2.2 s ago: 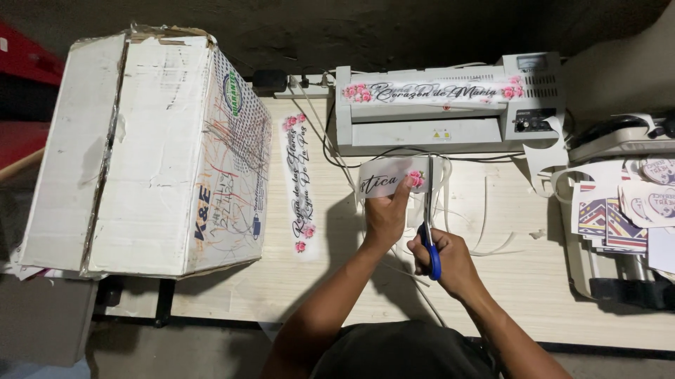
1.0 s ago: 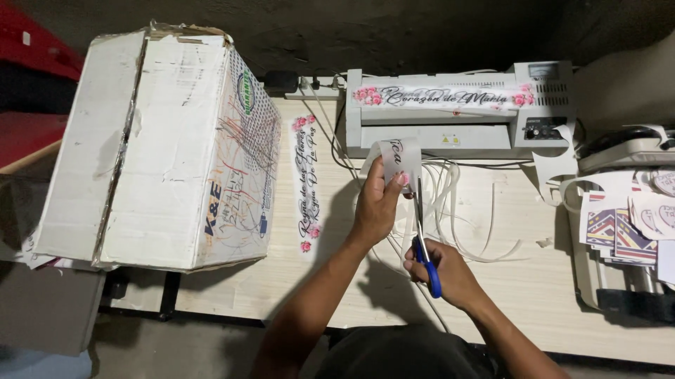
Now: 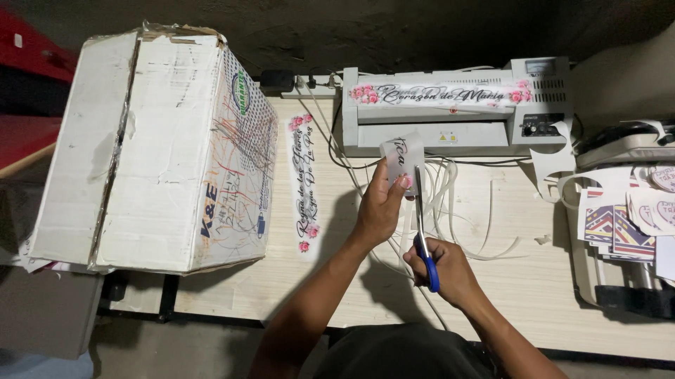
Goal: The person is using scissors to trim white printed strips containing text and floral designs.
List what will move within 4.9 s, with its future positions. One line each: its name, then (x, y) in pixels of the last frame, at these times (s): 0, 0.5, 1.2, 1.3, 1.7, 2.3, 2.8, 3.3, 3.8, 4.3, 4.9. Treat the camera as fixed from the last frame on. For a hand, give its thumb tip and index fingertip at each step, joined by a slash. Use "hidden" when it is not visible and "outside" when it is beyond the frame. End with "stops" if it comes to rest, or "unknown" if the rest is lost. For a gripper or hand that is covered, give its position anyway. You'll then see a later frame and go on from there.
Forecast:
blue-handled scissors: (421, 230) (427, 223) (426, 224) (426, 225) (433, 216) (429, 226) (433, 223) (435, 216) (434, 222) (435, 217) (430, 220)
"Rosa Mystica" floral printed strip: (401, 156) (410, 164) (409, 164) (410, 164) (413, 171) (415, 174) (418, 189) (421, 198) (423, 196) (423, 206) (419, 204)
left hand: (405, 178)/(405, 153) (409, 185)/(390, 146) (408, 198)/(409, 147) (409, 198)/(409, 148) (416, 212)/(419, 162) (409, 185)/(414, 141) (411, 204)/(418, 153) (415, 215)/(425, 166) (417, 188)/(424, 142) (417, 201)/(425, 157) (412, 177)/(417, 134)
right hand: (406, 254)/(410, 262) (409, 248)/(414, 255) (409, 250)/(412, 255) (409, 251)/(411, 256) (413, 242)/(414, 247) (412, 250)/(414, 256) (415, 255)/(410, 243) (417, 246)/(413, 237) (416, 251)/(412, 244) (420, 247)/(414, 238) (415, 252)/(411, 242)

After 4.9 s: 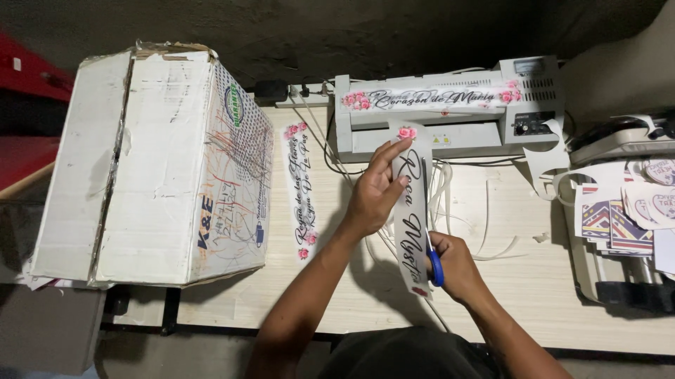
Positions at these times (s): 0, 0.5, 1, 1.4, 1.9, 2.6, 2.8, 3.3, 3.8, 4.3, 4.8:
blue-handled scissors: (427, 223) (432, 218) (436, 210) (432, 218) (441, 212) (456, 223) (455, 241) stops
"Rosa Mystica" floral printed strip: (412, 208) (416, 202) (422, 205) (419, 208) (425, 215) (405, 208) (396, 204) (397, 219) stops
left hand: (405, 182)/(408, 139) (411, 196)/(418, 152) (417, 209)/(425, 165) (413, 191)/(417, 149) (422, 205)/(427, 165) (403, 205)/(410, 161) (381, 210)/(411, 159) (382, 218)/(429, 177) (385, 220)/(433, 181) stops
right hand: (413, 256)/(409, 246) (416, 250)/(409, 240) (419, 235)/(413, 228) (415, 251)/(410, 237) (425, 241)/(419, 235) (442, 248)/(443, 242) (449, 273)/(452, 266) (446, 276)/(456, 276) (447, 274)/(458, 278) (448, 279)/(455, 278) (449, 271)/(460, 278)

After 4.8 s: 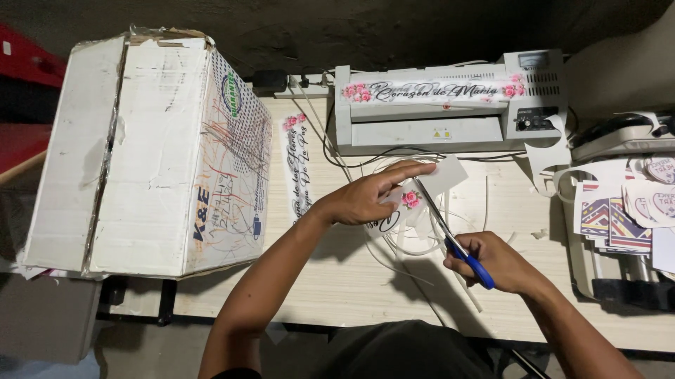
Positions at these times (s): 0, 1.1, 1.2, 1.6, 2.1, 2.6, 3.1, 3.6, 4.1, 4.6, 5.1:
blue-handled scissors: (448, 234) (482, 186) (475, 175) (510, 134) (577, 139) (478, 203) (456, 206) (416, 241) (418, 238) (418, 236) (421, 228)
"Rosa Mystica" floral printed strip: (398, 212) (414, 237) (414, 237) (432, 205) (441, 181) (413, 188) (403, 197) (387, 166) (392, 168) (393, 165) (398, 172)
left hand: (385, 213)/(434, 166) (420, 232)/(447, 163) (437, 220)/(442, 156) (420, 224)/(430, 205) (354, 201)/(357, 190) (417, 220)/(412, 189) (408, 219)/(412, 190) (398, 197)/(400, 161) (401, 198)/(404, 159) (400, 197)/(403, 157) (405, 209)/(406, 165)
right hand: (445, 262)/(455, 269) (451, 218)/(450, 203) (443, 209)/(444, 204) (466, 168)/(469, 167) (529, 163)/(531, 161) (443, 214)/(442, 212) (423, 225)/(423, 226) (401, 267)/(405, 270) (403, 264)/(406, 268) (407, 262)/(408, 270) (407, 254)/(409, 260)

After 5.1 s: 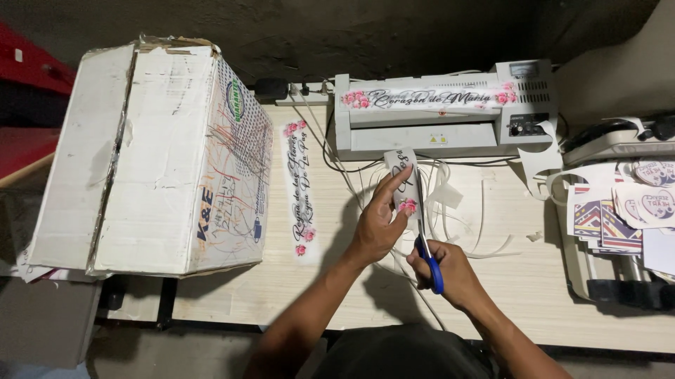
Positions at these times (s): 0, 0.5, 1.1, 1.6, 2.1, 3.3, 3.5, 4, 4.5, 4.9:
blue-handled scissors: (423, 232) (428, 224) (428, 234) (428, 226) (432, 221) (436, 219) (436, 218) (431, 224) (433, 220) (436, 214)
"Rosa Mystica" floral printed strip: (402, 176) (410, 177) (412, 184) (412, 189) (418, 194) (423, 209) (422, 206) (418, 200) (421, 203) (423, 207)
left hand: (408, 212)/(409, 169) (416, 221)/(418, 180) (409, 200)/(415, 160) (411, 209)/(416, 165) (417, 217)/(423, 177) (416, 210)/(419, 169) (417, 211)/(419, 170) (412, 190)/(415, 147) (414, 198)/(417, 156) (419, 209)/(422, 167)
right hand: (410, 257)/(412, 263) (413, 248)/(416, 255) (411, 259)/(413, 264) (413, 254)/(413, 257) (418, 252)/(412, 244) (420, 242)/(413, 238) (418, 244)/(414, 240) (418, 257)/(410, 248) (418, 250)/(411, 239) (420, 239)/(414, 234)

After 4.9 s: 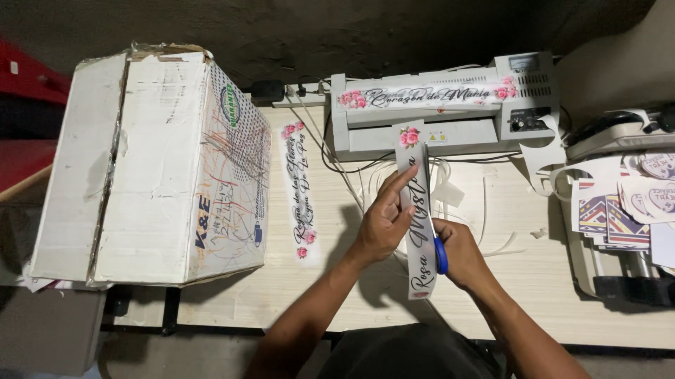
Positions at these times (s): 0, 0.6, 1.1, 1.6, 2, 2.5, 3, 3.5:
blue-handled scissors: (432, 214) (434, 208) (435, 205) (495, 170) (560, 124) (520, 83) (517, 113) (413, 219)
"Rosa Mystica" floral printed strip: (417, 210) (419, 213) (422, 212) (430, 221) (438, 169) (425, 101) (416, 93) (416, 93)
left hand: (413, 210)/(416, 168) (417, 220)/(420, 178) (416, 224)/(421, 183) (411, 244)/(422, 207) (357, 198)/(361, 185) (351, 109)/(351, 102) (331, 153)/(329, 147) (293, 236)/(290, 225)
right hand: (417, 240)/(411, 234) (418, 236)/(413, 228) (420, 238)/(418, 229) (460, 199)/(461, 194) (525, 149)/(529, 148) (494, 102)/(494, 104) (492, 142)/(495, 143) (402, 240)/(407, 238)

